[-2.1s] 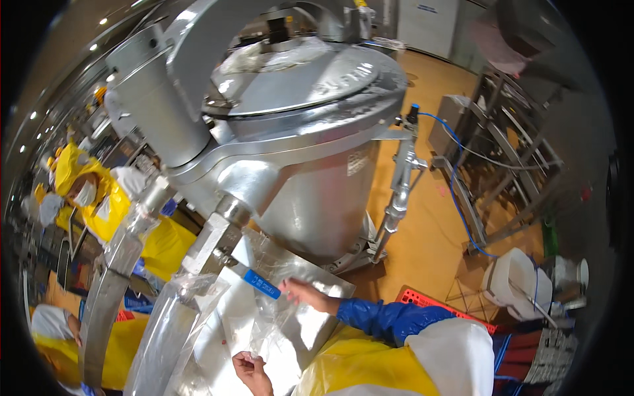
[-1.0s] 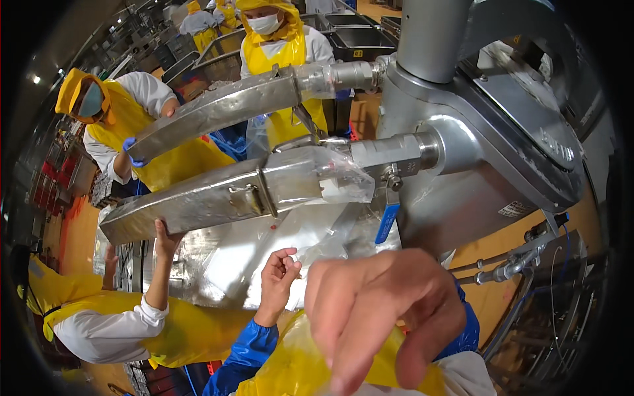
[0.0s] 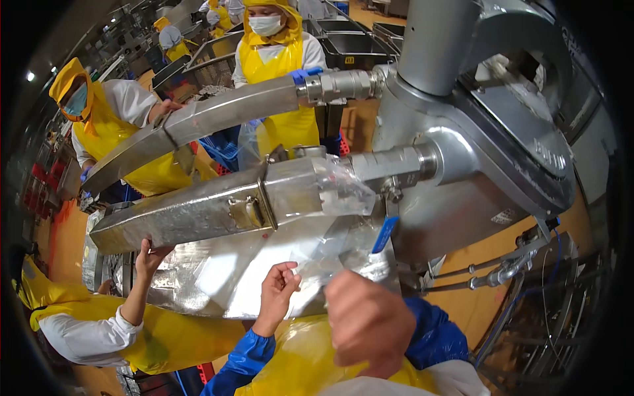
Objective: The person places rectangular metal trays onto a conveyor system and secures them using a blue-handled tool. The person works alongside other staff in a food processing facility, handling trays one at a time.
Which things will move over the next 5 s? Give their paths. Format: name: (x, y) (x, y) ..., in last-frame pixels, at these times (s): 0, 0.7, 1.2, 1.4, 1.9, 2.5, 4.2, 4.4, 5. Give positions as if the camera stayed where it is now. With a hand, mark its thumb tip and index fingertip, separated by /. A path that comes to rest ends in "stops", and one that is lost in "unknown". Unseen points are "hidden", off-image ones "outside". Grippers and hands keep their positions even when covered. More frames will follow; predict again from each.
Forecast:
blue valve handle: (384, 234) (384, 234) (384, 234) (384, 234) (384, 234) (388, 233) (392, 227) (361, 240) (335, 232)
clear plastic bag: (322, 267) (325, 264) (325, 256) (332, 265) (331, 258) (305, 241) (340, 230) (337, 229) (291, 242)
left hand: (300, 277)/(296, 265) (305, 275)/(301, 264) (313, 275)/(310, 264) (312, 275)/(309, 265) (319, 276)/(316, 262) (291, 246)/(277, 230) (338, 240)/(329, 227) (331, 238)/(324, 229) (280, 249)/(266, 233)
right hand: (354, 372)/(337, 361) (354, 375)/(344, 358) (426, 361)/(360, 363) (443, 367)/(349, 383) (497, 313)/(337, 329) (399, 213)/(391, 212) (386, 221)/(386, 220) (377, 218)/(371, 217) (387, 202)/(369, 195)

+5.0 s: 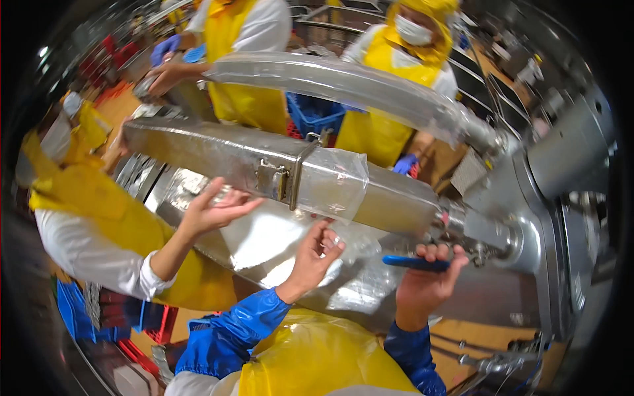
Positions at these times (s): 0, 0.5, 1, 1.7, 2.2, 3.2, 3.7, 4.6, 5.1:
blue valve handle: (416, 263) (417, 260) (433, 278) (445, 284) stops
clear plastic bag: (357, 245) (356, 251) (350, 249) (376, 266) (295, 257) (203, 153) (277, 167) (315, 172) (306, 167)
left hand: (343, 246)/(335, 223) (349, 257)/(345, 236) (342, 259)/(338, 237) (360, 291)/(356, 274) (280, 267)/(280, 265) (211, 154)/(212, 156) (295, 222)/(311, 166) (398, 229)/(421, 191) (383, 299)/(393, 286)
right hand: (469, 261)/(458, 247) (475, 253)/(462, 241) (451, 258)/(458, 250) (364, 294)/(364, 289) (305, 228)/(306, 233) (254, 151)/(243, 155) (393, 219)/(384, 213) (406, 322)/(402, 326) (363, 289)/(367, 287)

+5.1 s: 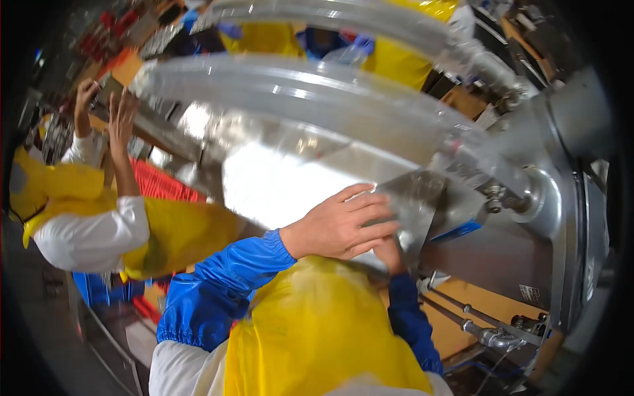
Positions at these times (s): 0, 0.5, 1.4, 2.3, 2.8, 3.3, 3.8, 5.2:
clear plastic bag: hidden hidden (335, 198) (389, 212) (379, 216) (369, 192) (353, 207) (350, 187)
left hand: (382, 240)/(393, 225) (291, 284)/(286, 273) (305, 205)/(304, 211) (353, 232)/(363, 222) (340, 218)/(339, 217) (349, 229)/(342, 229) (330, 216)/(325, 207) (333, 198)/(333, 183)
right hand: (367, 233)/(372, 232) (295, 212)/(301, 206) (334, 217)/(338, 211) (377, 248)/(383, 239) (382, 245)/(390, 241) (379, 221)/(382, 217) (390, 214)/(384, 215) (468, 214)/(467, 208)

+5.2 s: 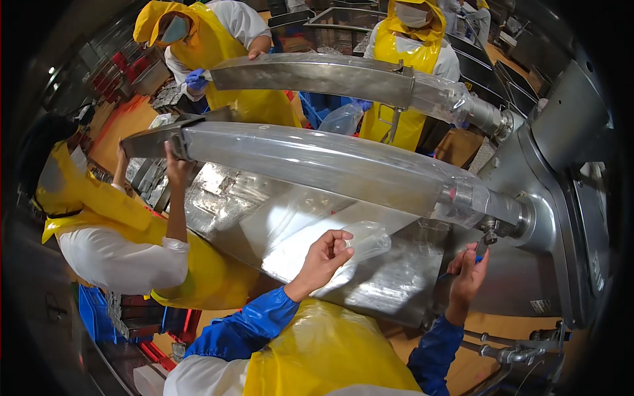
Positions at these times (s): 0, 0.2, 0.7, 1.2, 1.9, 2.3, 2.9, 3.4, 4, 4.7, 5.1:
blue valve handle: (466, 263) (466, 263) (465, 265) (465, 265) (462, 266) (464, 266) (462, 257) (429, 241) (428, 240) (454, 264) (460, 265)
clear plastic bag: (367, 241) (363, 236) (367, 228) (398, 225) (410, 230) (420, 234) (426, 240) (380, 228) (353, 241) (356, 243) (376, 248)
left hand: (352, 251)/(351, 238) (350, 247)/(346, 229) (361, 226)/(351, 202) (392, 238)/(380, 211) (403, 244)/(392, 224) (415, 248)/(405, 226) (417, 258)/(412, 239) (377, 230)/(370, 222) (344, 252)/(344, 231) (349, 257)/(349, 238) (371, 260)/(371, 242)
right hand: (472, 250)/(471, 245) (472, 251)/(472, 245) (472, 252)/(470, 248) (468, 253)/(469, 249) (464, 253)/(464, 249) (465, 252)/(464, 248) (464, 248)/(459, 247) (477, 241)/(463, 232) (485, 234)/(472, 224) (471, 242)/(475, 236) (477, 243)/(467, 234)

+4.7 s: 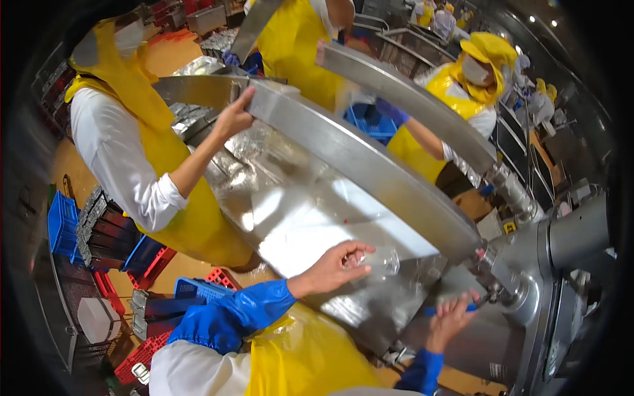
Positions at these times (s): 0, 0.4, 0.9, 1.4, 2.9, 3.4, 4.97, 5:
clear plastic bag: (379, 262) (391, 272) (347, 289) (316, 241) (326, 150) (374, 178) (391, 199) (391, 199)
left hand: (369, 273)/(373, 255) (387, 282)/(390, 266) (363, 296)/(366, 283) (316, 233)/(313, 239) (428, 228)/(428, 222) (468, 286)/(470, 280) (312, 287)/(298, 272) (311, 277)/(295, 265)
right hand: (467, 295)/(471, 291) (472, 297)/(466, 287) (366, 299)/(368, 295) (348, 217)/(343, 219) (386, 280)/(379, 279) (401, 337)/(398, 333) (333, 267)/(334, 267) (336, 269)/(337, 270)

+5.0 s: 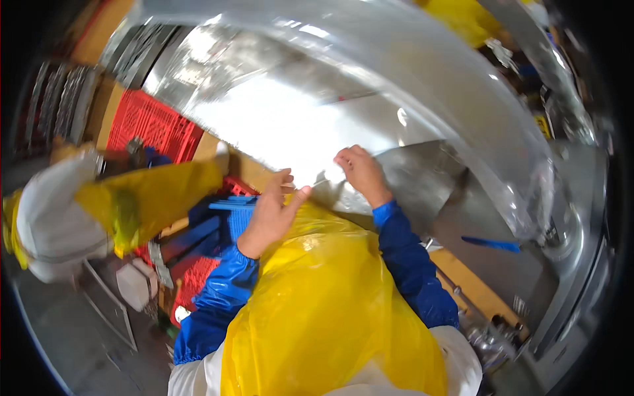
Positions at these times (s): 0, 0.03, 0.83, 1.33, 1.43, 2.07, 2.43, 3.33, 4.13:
blue valve handle: (491, 244) (491, 244) (491, 244) (491, 244) (491, 244) (491, 244) (491, 244) (491, 248) (521, 276)
clear plastic bag: (327, 173) (327, 170) (397, 183) (386, 179) (381, 189) (366, 182) (371, 183) (391, 184) (387, 204)
left hand: (309, 194)/(292, 175) (306, 181)/(287, 166) (367, 186)/(374, 174) (346, 192)/(352, 185) (346, 208)/(346, 203) (339, 170)/(334, 170) (325, 161)/(323, 154) (355, 197)/(347, 190) (373, 198)/(379, 182)
right hand: (339, 159)/(341, 159) (343, 163)/(345, 163) (391, 212)/(396, 213) (393, 212)/(399, 203) (394, 209)/(403, 200) (386, 201)/(398, 199) (374, 207)/(380, 202) (478, 242)/(477, 226) (505, 232)/(500, 231)

